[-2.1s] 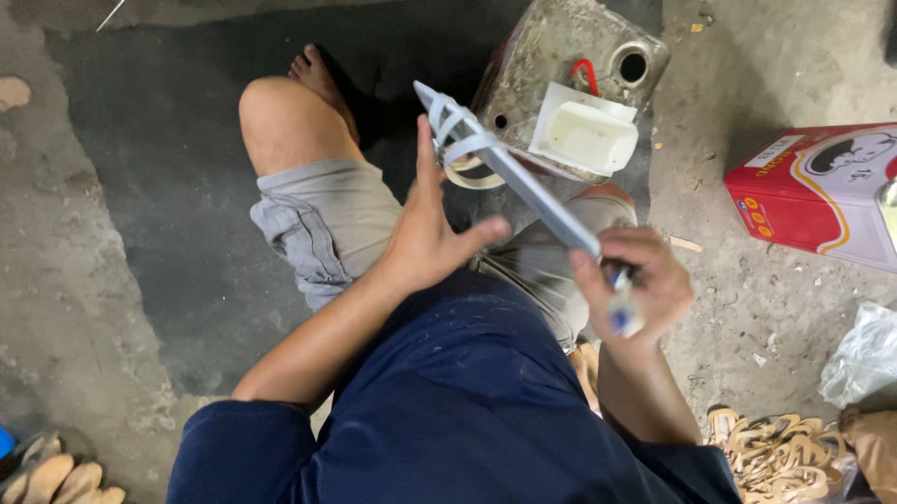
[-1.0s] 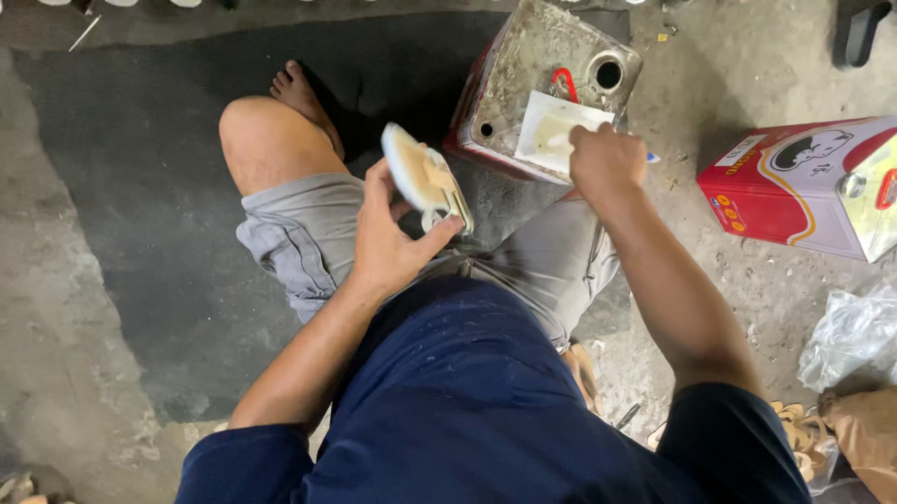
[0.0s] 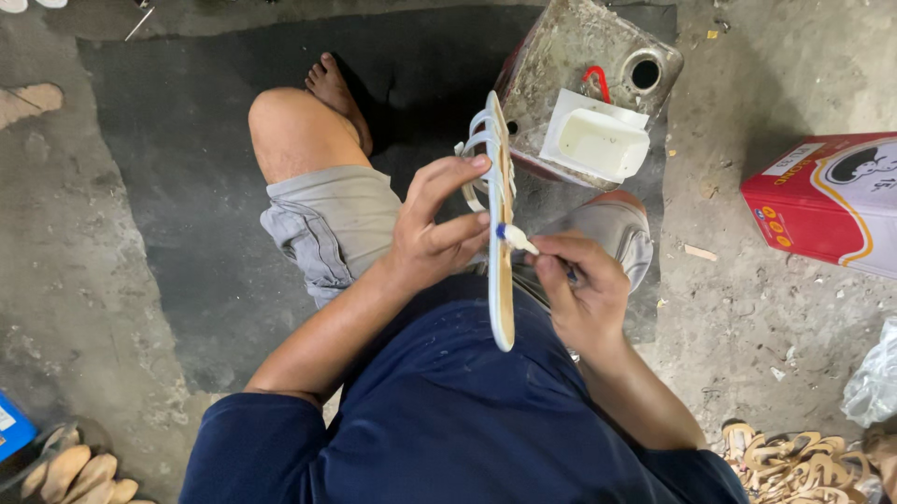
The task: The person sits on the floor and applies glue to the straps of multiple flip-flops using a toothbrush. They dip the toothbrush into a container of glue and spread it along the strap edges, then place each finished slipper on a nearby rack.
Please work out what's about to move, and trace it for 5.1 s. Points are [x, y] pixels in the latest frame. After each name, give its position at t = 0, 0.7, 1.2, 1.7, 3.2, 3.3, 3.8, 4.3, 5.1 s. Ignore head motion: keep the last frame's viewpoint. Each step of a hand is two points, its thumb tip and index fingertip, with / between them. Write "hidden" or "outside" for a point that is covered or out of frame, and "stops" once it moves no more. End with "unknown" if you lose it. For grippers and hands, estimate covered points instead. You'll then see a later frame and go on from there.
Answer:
white and blue toothbrush: [544, 255] [544, 285] [612, 153] [594, 200] [541, 267] [537, 272] [561, 288] [673, 151] [571, 239]
pale blue strappy sandal: [498, 218] [484, 203] [535, 221] [520, 239] [499, 215] [499, 215] [510, 213] [479, 183] [518, 172]
left hand: [501, 221]/[482, 212] [490, 210]/[472, 167] [506, 263]/[536, 195] [500, 265]/[526, 189] [478, 230]/[495, 153] [479, 230]/[493, 153] [491, 232]/[501, 159] [446, 181]/[475, 201] [504, 260]/[509, 229]
right hand: [542, 256]/[538, 243] [539, 284]/[538, 273] [615, 174]/[621, 153] [590, 203]/[598, 190] [541, 264]/[539, 259] [537, 273]/[537, 264] [569, 287]/[560, 274] [624, 142]/[622, 139] [574, 242]/[575, 232]

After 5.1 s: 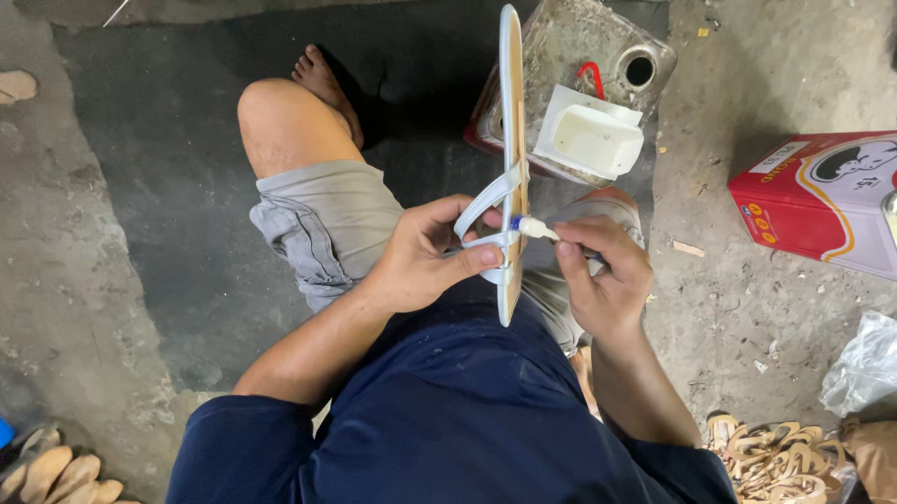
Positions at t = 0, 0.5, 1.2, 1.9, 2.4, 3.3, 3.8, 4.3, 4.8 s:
white and blue toothbrush: [561, 238] [561, 247] [555, 267] [568, 177] [568, 121] [440, 51] [500, 109] [478, 141] [519, 169]
pale blue strappy sandal: [510, 171] [511, 178] [509, 176] [512, 171] [420, 150] outside hidden hidden hidden
left hand: [495, 258]/[500, 227] [495, 264]/[501, 233] [492, 252]/[501, 223] [466, 235]/[483, 206] [440, 261]/[399, 203] [109, 34]/[1, 7] unknown
right hand: [564, 242]/[565, 231] [567, 246]/[567, 236] [555, 266]/[559, 261] [562, 196]/[552, 183] [546, 142]/[523, 146] [421, 78]/[432, 69] [479, 125]/[482, 126] [465, 165]/[478, 161] [496, 173]/[505, 171]

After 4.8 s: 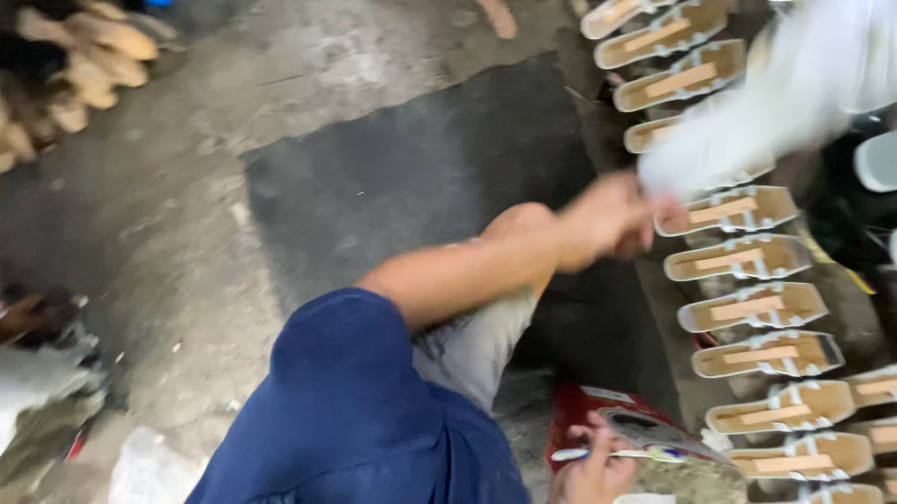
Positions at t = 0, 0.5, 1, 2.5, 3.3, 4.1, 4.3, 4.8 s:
white and blue toothbrush: [619, 454] hidden hidden outside outside outside stops
pale blue strappy sandal: [771, 98] outside outside outside outside outside outside outside
left hand: [664, 201]/[668, 215] [602, 484]/outside outside/[695, 442] outside outside outside outside outside
right hand: [608, 429]/[611, 436] [664, 480]/[659, 447] outside outside outside outside stops

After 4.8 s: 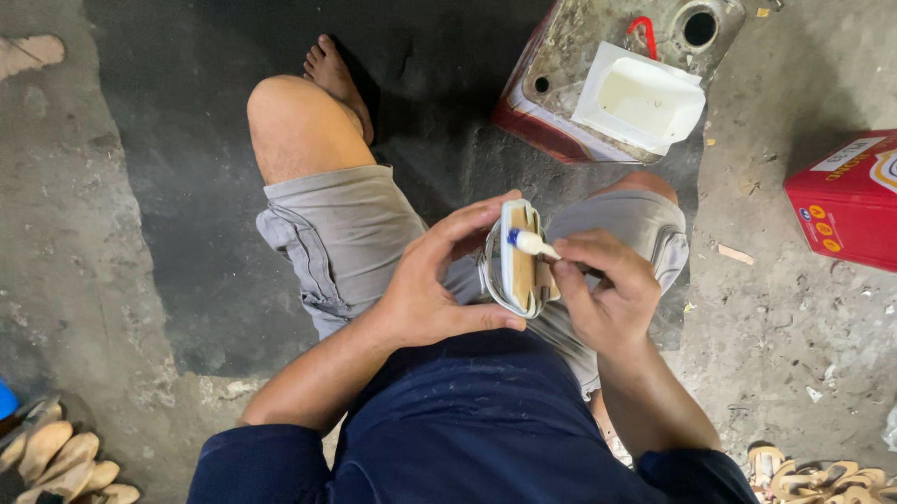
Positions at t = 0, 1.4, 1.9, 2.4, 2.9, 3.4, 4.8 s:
white and blue toothbrush: [558, 255] [565, 287] [543, 259] [557, 254] [549, 287] [621, 259] [557, 260]
pale blue strappy sandal: [519, 258] [523, 303] [504, 286] [500, 288] [496, 291] [492, 295] [517, 267]
left hand: [514, 327]/[497, 209] [497, 325]/[505, 195] [469, 246]/[483, 173] [473, 248]/[485, 177] [467, 253]/[486, 184] [438, 258]/[498, 219] [492, 243]/[492, 192]
right hand: [562, 257]/[562, 245] [574, 282]/[574, 272] [551, 260]/[554, 252] [569, 255]/[571, 248] [557, 285]/[559, 273] [630, 255]/[630, 245] [561, 259]/[563, 250]

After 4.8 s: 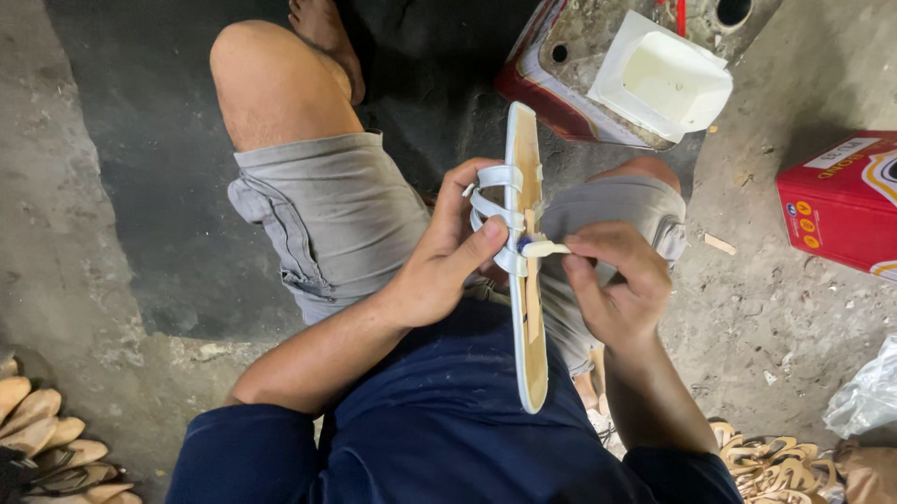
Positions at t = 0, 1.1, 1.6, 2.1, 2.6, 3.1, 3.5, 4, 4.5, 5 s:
white and blue toothbrush: [566, 249] [565, 266] [573, 272] [573, 266] [618, 381] [735, 213] [756, 79] [590, 228] [540, 253] [536, 285]
pale blue strappy sandal: [524, 255] [522, 245] [525, 256] [524, 252] [521, 202] [578, 184] [503, 160] [489, 223] [496, 226] [484, 202]
left hand: [500, 228]/[501, 171] [492, 218]/[484, 158] [498, 228]/[493, 169] [487, 214]/[481, 160] [467, 155]/[480, 122] [532, 220]/[517, 135] [517, 221]/[479, 138] [492, 222]/[463, 209] [487, 223]/[476, 223] [483, 203]/[467, 180]
right hand: [569, 248]/[573, 239] [568, 268]/[574, 258] [582, 266]/[585, 255] [575, 268]/[582, 261] [589, 325]/[615, 304] [696, 217]/[693, 202] [706, 71]/[701, 64] [598, 236]/[595, 217] [539, 259]/[539, 244] [539, 290]/[542, 277]

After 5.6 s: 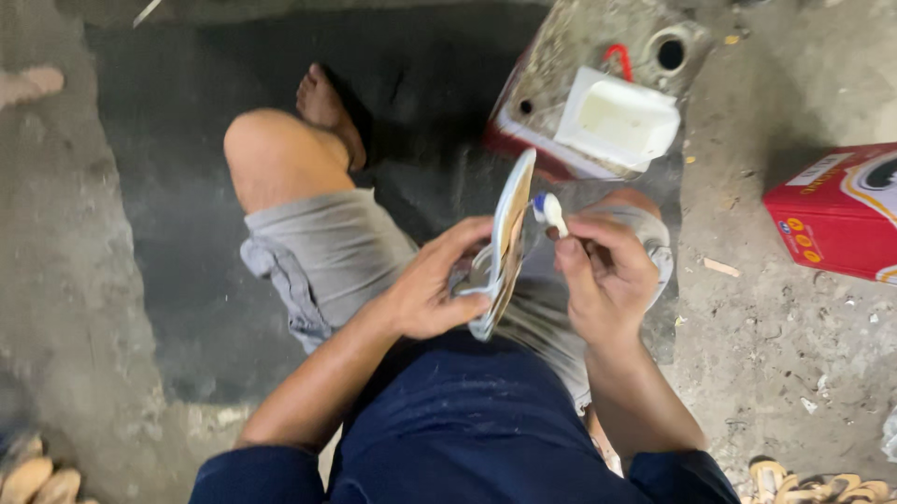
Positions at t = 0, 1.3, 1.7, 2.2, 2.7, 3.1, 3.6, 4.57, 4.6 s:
white and blue toothbrush: [562, 230] [570, 220] [550, 249] [543, 271] [535, 282] [528, 294] [539, 304] [620, 202] [606, 218]
pale blue strappy sandal: [506, 244] [501, 272] [497, 270] [501, 267] [493, 251] [489, 249] [498, 242] [478, 192] [481, 192]
left hand: [490, 302]/[498, 223] [484, 304]/[508, 216] [478, 302]/[503, 211] [478, 299]/[499, 212] [467, 283]/[483, 200] [468, 278]/[481, 198] [481, 274]/[483, 199] [457, 264]/[463, 237] [461, 267]/[467, 242]
right hand: [564, 247]/[570, 228] [571, 224]/[578, 215] [549, 251]/[556, 244] [545, 273]/[549, 263] [547, 283]/[546, 277] [534, 294]/[535, 285] [557, 301]/[552, 294] [629, 212]/[626, 198] [613, 225]/[610, 211]

